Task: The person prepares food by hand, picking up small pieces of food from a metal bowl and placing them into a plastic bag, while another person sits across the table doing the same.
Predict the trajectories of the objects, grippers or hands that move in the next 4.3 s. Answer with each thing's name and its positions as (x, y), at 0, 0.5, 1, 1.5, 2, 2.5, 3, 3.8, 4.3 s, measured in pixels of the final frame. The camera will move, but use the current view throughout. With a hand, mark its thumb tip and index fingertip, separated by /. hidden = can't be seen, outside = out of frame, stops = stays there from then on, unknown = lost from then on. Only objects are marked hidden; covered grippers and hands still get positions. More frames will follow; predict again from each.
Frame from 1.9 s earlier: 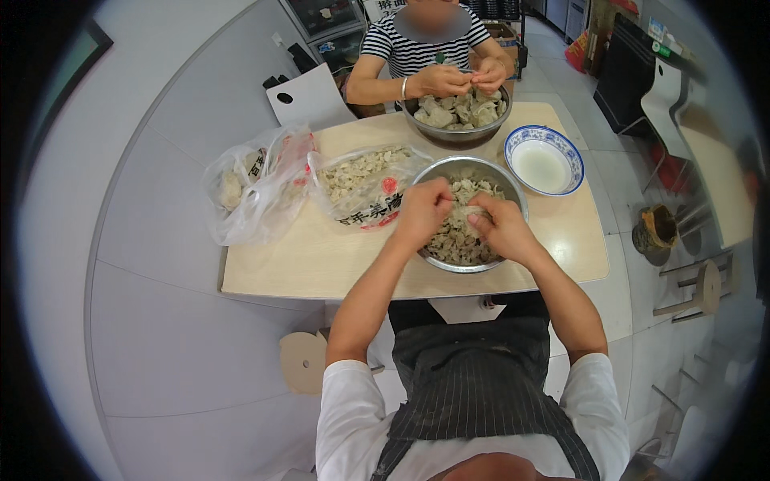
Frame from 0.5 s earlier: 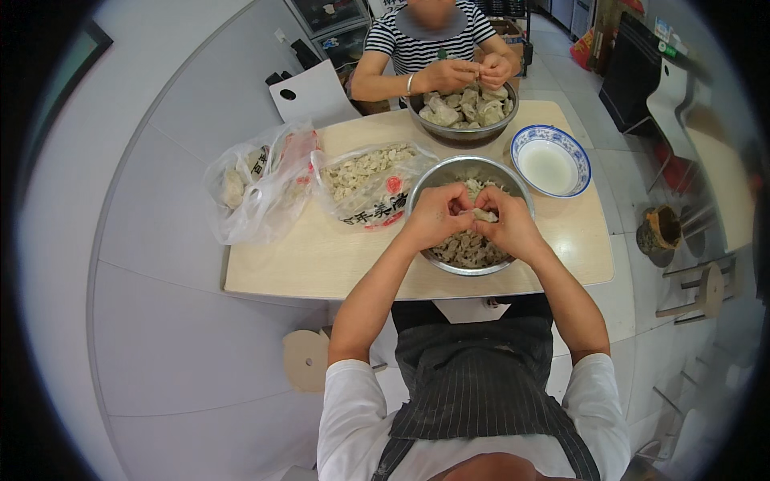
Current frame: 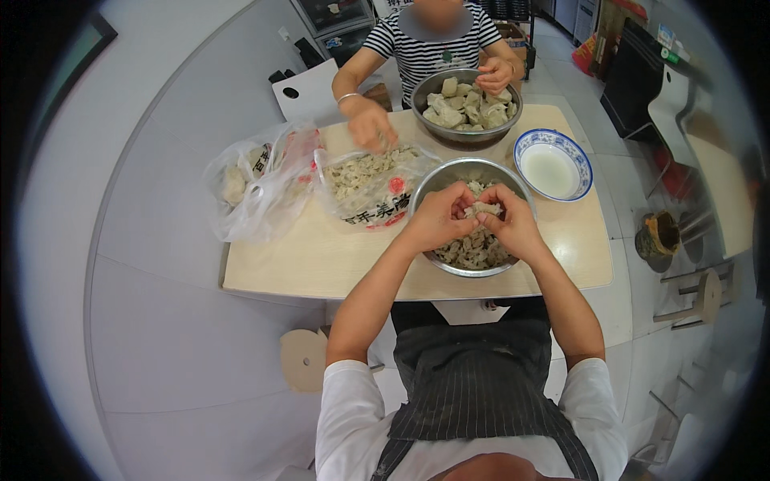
small beige spongy food piece: (484, 210) (480, 215) (482, 211) (492, 213) (480, 207) (504, 189) (475, 208) (474, 199) (475, 195)
left hand: (472, 218)/(467, 212) (473, 223)/(470, 209) (477, 222)/(470, 212) (442, 201)/(441, 191) (466, 215)/(461, 202) (463, 223)/(457, 214) (475, 217)/(467, 212) (467, 206)/(469, 200) (476, 204)/(470, 192)
right hand: (480, 217)/(480, 202) (477, 222)/(480, 209) (481, 217)/(486, 205) (483, 217)/(490, 203) (482, 214)/(483, 201) (493, 195)/(496, 189) (481, 206)/(481, 206) (478, 206)/(478, 195) (476, 194)/(481, 190)

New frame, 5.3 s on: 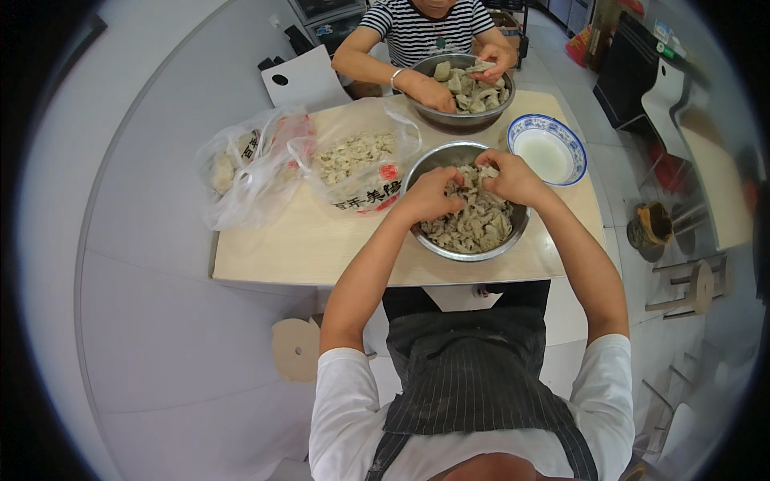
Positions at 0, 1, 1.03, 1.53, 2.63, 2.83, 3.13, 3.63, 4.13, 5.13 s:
large beige spongy food slab: (484, 178) (484, 194) (484, 192) (471, 182) (474, 236) stops
small beige spongy food piece: hidden hidden hidden hidden (471, 189) (493, 187) (473, 188) (480, 189) (486, 189) (488, 189)
left hand: (461, 211)/(460, 186) (469, 203)/(465, 179) (470, 203)/(466, 179) (471, 196)/(462, 186) (460, 194)/(458, 185) (438, 179)/(436, 172) (468, 192)/(463, 188) (472, 193)/(466, 185) (447, 177)/(441, 177) (451, 188)/(450, 177)
right hand: (484, 189)/(480, 166) (493, 209)/(492, 180) (490, 207)/(492, 178) (472, 192)/(474, 173) (468, 195)/(466, 184) (477, 190)/(475, 183) (469, 194)/(469, 185) (477, 198)/(482, 185) (475, 192)/(480, 184) (476, 188)/(479, 184)

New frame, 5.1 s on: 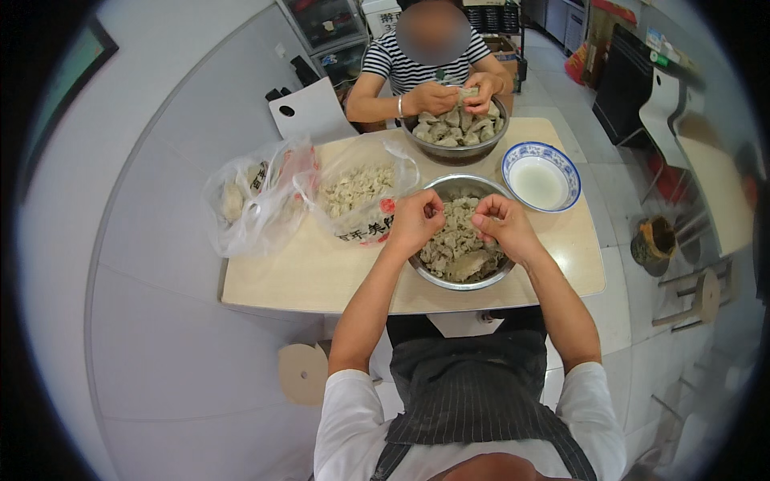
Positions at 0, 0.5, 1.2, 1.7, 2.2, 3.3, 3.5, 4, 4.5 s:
small beige spongy food piece: (482, 219) (464, 212) (472, 222) (473, 219) (477, 216) (475, 217) (480, 223) (477, 217) hidden
left hand: (448, 218)/(447, 208) (448, 218)/(447, 213) (466, 227)/(466, 213) (465, 224)/(457, 220) (451, 215)/(449, 208) (450, 219)/(449, 208) (459, 227)/(458, 211) (480, 222)/(469, 219) (462, 253)/(466, 234)
right hand: (472, 218)/(474, 214) (472, 216)/(473, 216) (462, 236)/(469, 205) (467, 229)/(473, 219) (475, 226)/(481, 217) (475, 226)/(476, 217) (482, 218)/(484, 211) (479, 216)/(478, 215) (491, 243)/(475, 223)

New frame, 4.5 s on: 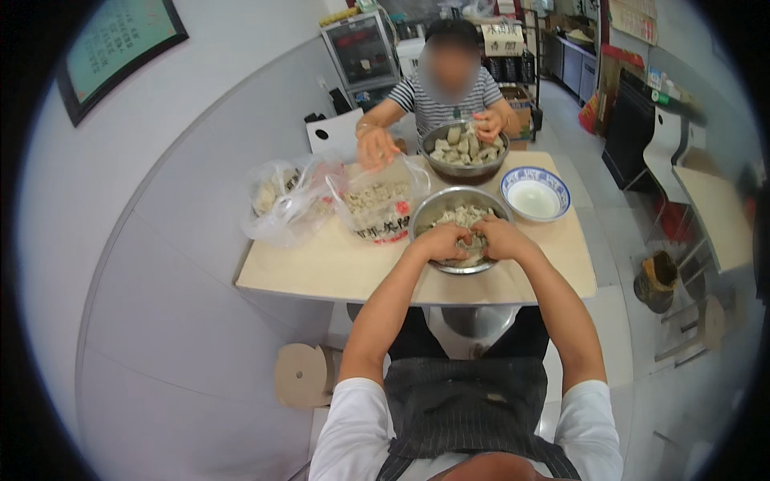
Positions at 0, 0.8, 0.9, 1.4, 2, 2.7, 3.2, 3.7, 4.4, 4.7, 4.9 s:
large beige spongy food slab: (466, 257) (466, 260) (461, 258) (473, 218) (459, 222) (457, 245) stops
small beige spongy food piece: hidden hidden hidden hidden hidden (471, 221) (484, 220) (486, 222) (477, 221) (481, 222) (488, 220)
left hand: (462, 257)/(466, 241) (461, 263)/(460, 248) (462, 256)/(461, 240) (470, 232)/(463, 226) (452, 240)/(449, 232) (463, 228)/(463, 212) (455, 219)/(450, 217) (450, 216)/(444, 213) (469, 230)/(466, 218) (461, 224)/(456, 222) (450, 217)/(446, 214)
right hand: (488, 248)/(475, 231) (474, 271)/(471, 249) (475, 269)/(471, 246) (471, 220)/(473, 215) (464, 206)/(465, 208) (467, 220)/(466, 217) (471, 228)/(477, 219) (475, 231)/(481, 220) (470, 233)/(473, 213) (468, 231)/(475, 222) (472, 226)/(476, 220)

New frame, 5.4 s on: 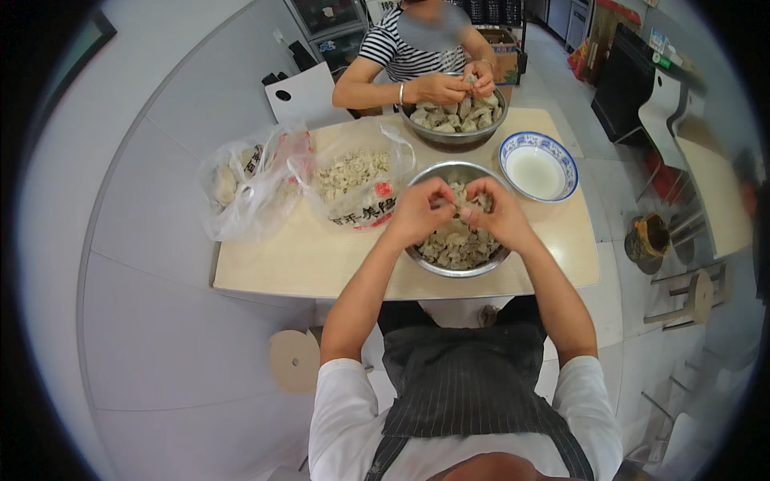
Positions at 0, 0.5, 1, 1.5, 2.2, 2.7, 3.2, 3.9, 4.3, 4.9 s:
left hand: (450, 211)/(446, 205) (451, 202)/(446, 196) (451, 204)/(449, 195) (446, 209)/(442, 197) (444, 212)/(441, 198) (462, 216)/(454, 213) (447, 192)/(438, 196) (448, 201)/(447, 194) (434, 201)/(434, 190) (452, 204)/(446, 197)

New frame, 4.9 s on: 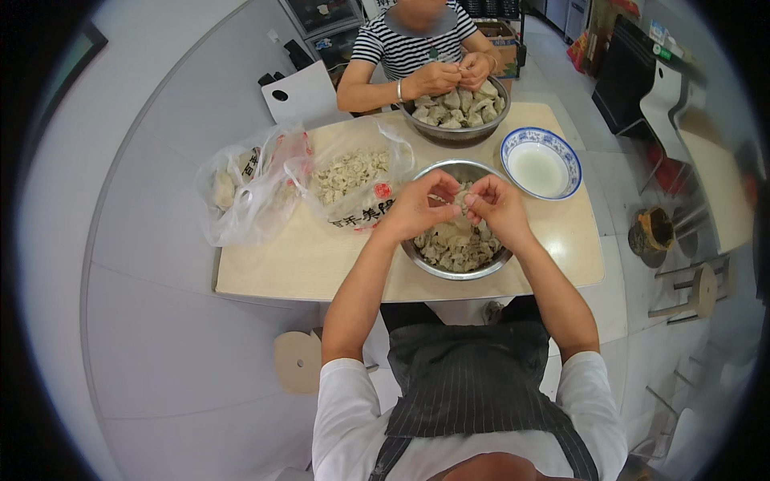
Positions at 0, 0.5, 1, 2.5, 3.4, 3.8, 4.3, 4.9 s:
large beige spongy food slab: (451, 233) (459, 233) (466, 208) (465, 209) (478, 215) (481, 230) (475, 229) (467, 210)
left hand: (455, 204)/(449, 197) (447, 236)/(454, 217) (456, 224)/(456, 196) (450, 213)/(447, 209) (447, 202)/(444, 202) (430, 186)/(425, 181) (435, 189)/(429, 188) (459, 209)/(455, 198)
right hand: (468, 197)/(470, 196) (476, 216)/(472, 205) (464, 220)/(465, 193) (467, 220)/(468, 200) (468, 220)/(476, 206) (476, 235)/(471, 220) (464, 215)/(469, 214) (467, 207)/(470, 199)

